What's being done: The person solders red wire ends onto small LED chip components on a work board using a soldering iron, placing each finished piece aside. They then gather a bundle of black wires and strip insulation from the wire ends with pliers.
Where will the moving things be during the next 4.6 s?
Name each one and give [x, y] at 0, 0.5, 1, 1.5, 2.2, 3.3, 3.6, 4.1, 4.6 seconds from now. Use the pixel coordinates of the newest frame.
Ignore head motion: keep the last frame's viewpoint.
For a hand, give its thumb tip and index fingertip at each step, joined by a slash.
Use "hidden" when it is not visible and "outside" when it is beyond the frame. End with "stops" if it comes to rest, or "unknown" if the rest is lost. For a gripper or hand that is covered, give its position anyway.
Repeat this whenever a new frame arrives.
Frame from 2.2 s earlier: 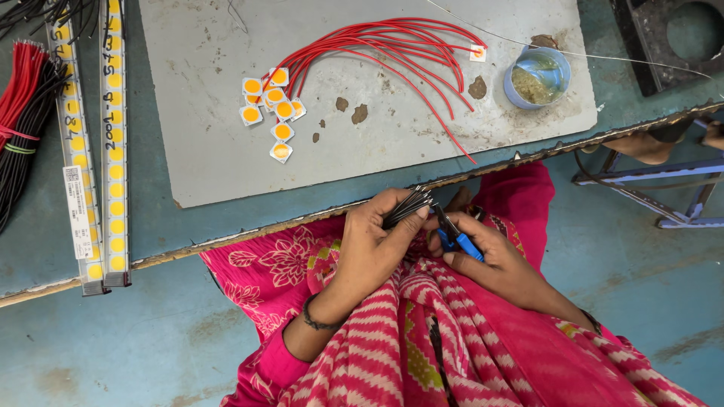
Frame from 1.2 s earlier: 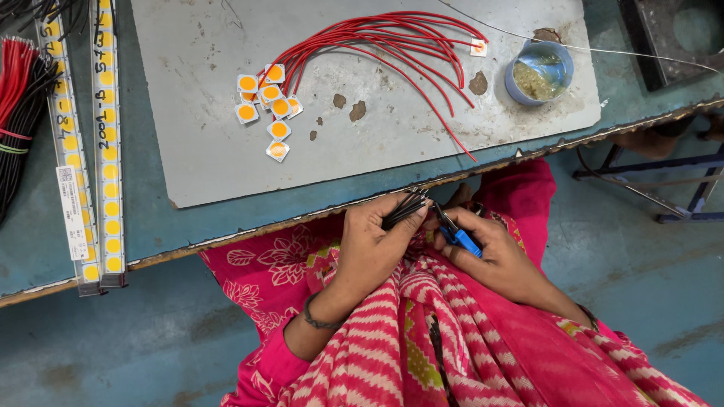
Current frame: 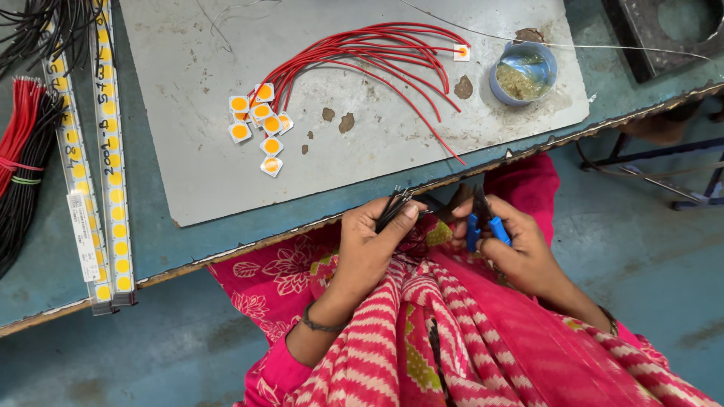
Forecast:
small bundle of black wires: [391, 210] [391, 208] [389, 208] [390, 209] [390, 210] [403, 216] [407, 221] stops
blue-handled pliers: [483, 219] [471, 223] [452, 235] [451, 236] [451, 237] [478, 224] [471, 237] stops
left hand: [412, 211]/[422, 210] [410, 209]/[420, 209] [408, 210]/[420, 210] [411, 212]/[423, 210] [411, 211]/[423, 210] [417, 219]/[422, 216] [422, 225]/[428, 220] stops
right hand: [483, 244]/[461, 216] [475, 251]/[448, 223] [459, 259]/[429, 231] [459, 259]/[431, 233] [457, 260]/[432, 237] [485, 252]/[457, 226] [483, 260]/[448, 228] [487, 259]/[453, 239] [486, 260]/[453, 238]

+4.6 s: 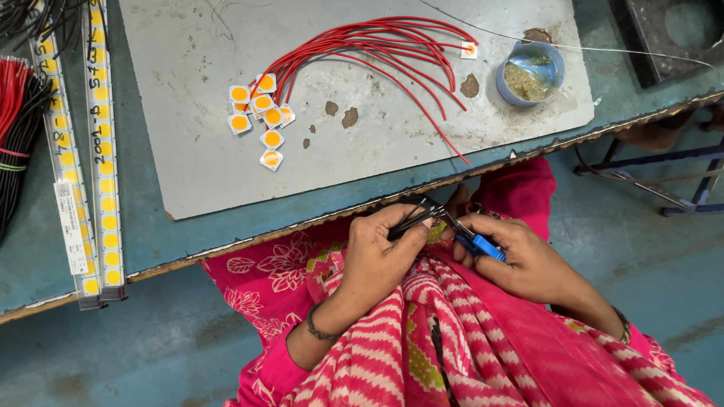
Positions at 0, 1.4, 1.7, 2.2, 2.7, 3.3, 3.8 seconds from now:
small bundle of black wires: [409, 220] [414, 224] [416, 225] [419, 226] [415, 226] [417, 235] [398, 231]
left hand: [424, 224]/[428, 220] [423, 230]/[426, 217] [426, 230]/[428, 217] [424, 229]/[429, 217] [421, 228]/[423, 212] [421, 239]/[425, 224] [409, 235]/[414, 233]
right hand: [483, 261]/[450, 239] [483, 263]/[448, 237] [485, 262]/[448, 232] [482, 259]/[448, 231] [475, 256]/[444, 228] [463, 268]/[446, 250] [473, 265]/[449, 241]

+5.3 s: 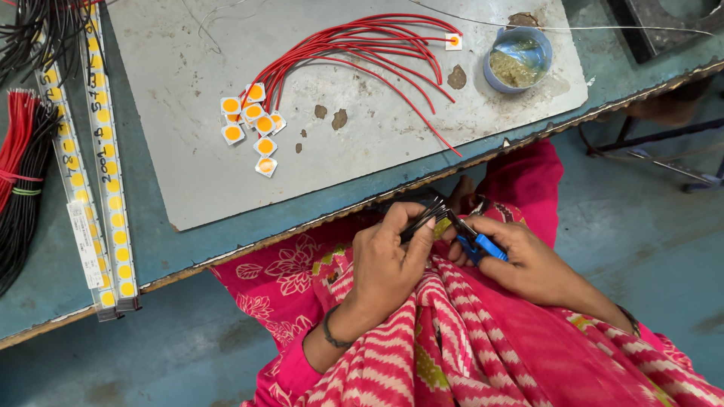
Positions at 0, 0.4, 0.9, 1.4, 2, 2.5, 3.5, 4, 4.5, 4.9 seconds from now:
left hand: [431, 220]/[424, 217] [432, 223]/[424, 215] [431, 223]/[423, 215] [420, 223]/[416, 220] [416, 226]/[415, 225] [417, 225]/[414, 225] [420, 226]/[417, 224] [421, 227]/[420, 223] [420, 231]/[420, 228] [424, 233]/[423, 228]
right hand: [483, 263]/[451, 237] [485, 260]/[453, 231] [485, 257]/[462, 239] [475, 261]/[440, 235] [471, 260]/[437, 233] [471, 258]/[438, 233] [470, 259]/[444, 234] [477, 261]/[448, 242] stops

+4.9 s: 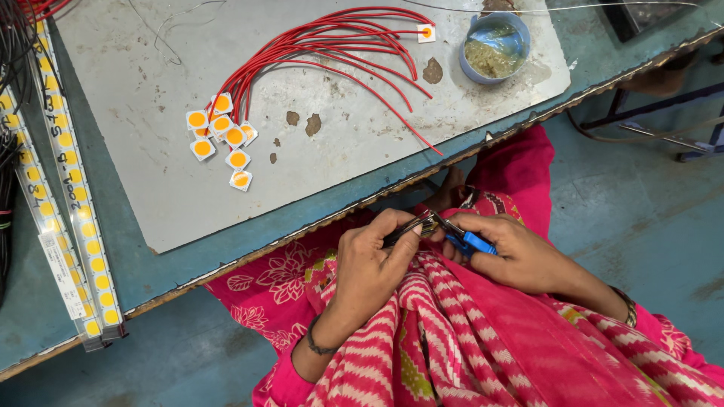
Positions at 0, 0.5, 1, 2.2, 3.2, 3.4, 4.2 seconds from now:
small bundle of black wires: [404, 228] [404, 229] [400, 227] [402, 223] [418, 221] [418, 224] [423, 224]

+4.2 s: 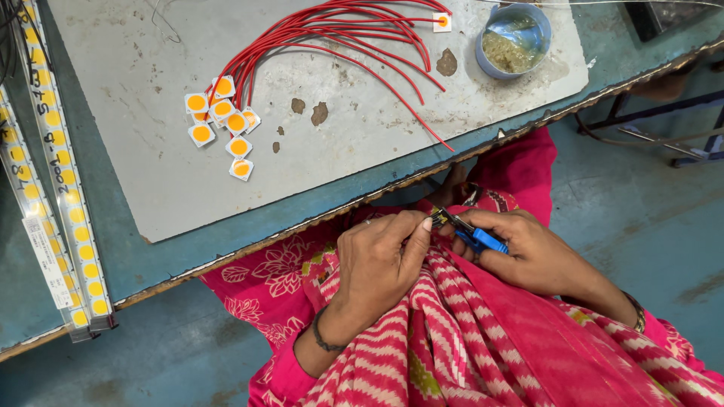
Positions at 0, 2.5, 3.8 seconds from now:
small bundle of black wires: [425, 220] [392, 200] [427, 194]
blue-handled pliers: [472, 233] hidden outside
left hand: [428, 221]/[422, 220] [384, 216]/[405, 222] [424, 216]/[435, 215]
right hand: [478, 251]/[446, 230] [523, 37]/[518, 13] [429, 205]/[422, 161]

